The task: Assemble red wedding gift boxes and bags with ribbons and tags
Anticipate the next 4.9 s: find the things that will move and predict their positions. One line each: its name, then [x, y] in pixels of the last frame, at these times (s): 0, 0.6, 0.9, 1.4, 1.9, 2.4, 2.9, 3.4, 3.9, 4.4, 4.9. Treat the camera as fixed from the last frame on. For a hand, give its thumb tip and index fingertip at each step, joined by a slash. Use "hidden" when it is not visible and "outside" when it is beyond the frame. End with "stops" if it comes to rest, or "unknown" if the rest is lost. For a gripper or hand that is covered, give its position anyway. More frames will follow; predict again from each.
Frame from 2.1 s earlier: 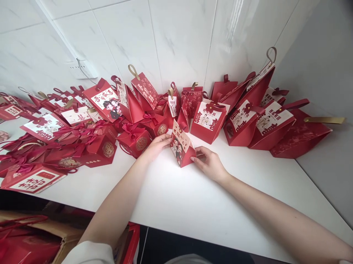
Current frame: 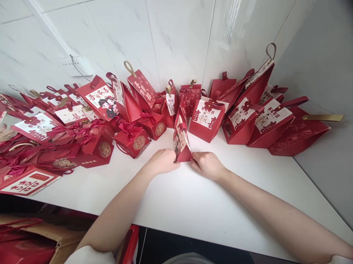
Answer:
red gift box with cartoon bride and groom: [181, 143] [180, 143] [177, 143] [179, 144] [174, 151] stops
left hand: [175, 163]/[171, 168] [177, 164]/[172, 171] [187, 163]/[177, 172] [178, 134]/[172, 124] [172, 132]/[172, 132] [170, 131]/[169, 136] [175, 143]/[173, 137] [174, 142]/[171, 137] [171, 140]/[166, 137] [177, 143]/[175, 135] [173, 137]/[171, 133]
right hand: [193, 160]/[195, 163] [192, 158]/[196, 163] [198, 149]/[199, 155] [186, 158]/[186, 155] [186, 161]/[179, 155] [186, 163]/[177, 158] stops

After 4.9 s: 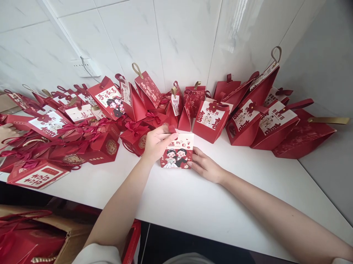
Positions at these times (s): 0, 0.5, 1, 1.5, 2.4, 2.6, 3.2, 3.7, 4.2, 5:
red gift box with cartoon bride and groom: [177, 151] [177, 151] [176, 152] [177, 151] [183, 142] [183, 141] [185, 143] stops
left hand: [179, 135]/[176, 132] [178, 135]/[176, 133] [179, 139]/[177, 133] [179, 138]/[176, 133] [173, 154]/[176, 140] [173, 155]/[177, 140] [175, 156]/[181, 142] [175, 152]/[180, 147] stops
right hand: [190, 163]/[181, 158] [190, 163]/[182, 158] [190, 163]/[182, 159] [190, 162]/[183, 158] [197, 153]/[194, 155] [197, 152]/[194, 154] [199, 147]/[197, 141] [200, 147]/[197, 141] stops

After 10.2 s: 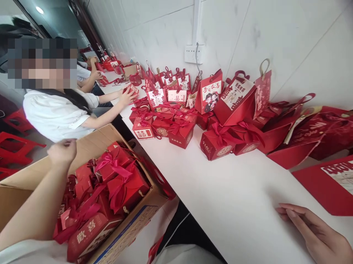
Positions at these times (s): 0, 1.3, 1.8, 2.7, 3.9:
red window gift box with white printed card: [330, 188] [347, 171] [325, 179] [300, 162] [297, 163]
right hand: [289, 212]/[281, 207] outside outside outside outside

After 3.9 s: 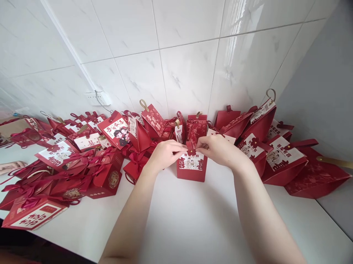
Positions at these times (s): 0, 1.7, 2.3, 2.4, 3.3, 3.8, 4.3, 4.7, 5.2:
red window gift box with white printed card: [192, 164] [191, 169] [191, 170] [190, 169] [189, 169] [188, 162] [190, 164] [192, 157] [197, 160]
left hand: [184, 151]/[190, 153] [191, 153]/[189, 154] [189, 160]/[192, 153] [191, 159]/[191, 155] [188, 160]/[186, 159] [183, 151]/[180, 150] [180, 161]/[182, 155] [181, 165]/[184, 161] [187, 173]/[192, 164]
right hand: [199, 149]/[199, 153] [200, 146]/[204, 151] [196, 160]/[195, 159] [195, 160]/[196, 159] [194, 158]/[198, 160] [195, 151]/[193, 150] [200, 165]/[196, 159] [206, 164]/[209, 164] [210, 174]/[207, 173]

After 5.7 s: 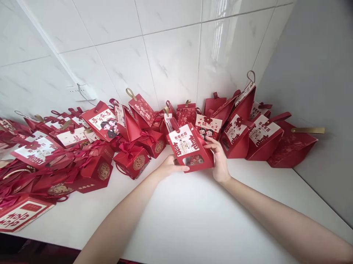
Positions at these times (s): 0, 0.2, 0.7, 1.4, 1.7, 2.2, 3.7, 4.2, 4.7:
left hand: [191, 170]/[192, 156] [184, 160]/[181, 148] [177, 155]/[180, 149] [177, 158]/[181, 150] [182, 156]/[184, 153] [180, 154]/[180, 150] [177, 150]/[183, 145] [175, 149]/[176, 152] [176, 149]/[177, 153]
right hand: [217, 152]/[205, 149] [205, 149]/[197, 151] [201, 150]/[194, 153] [198, 157]/[192, 155] [204, 149]/[200, 151] [202, 150]/[198, 151] stops

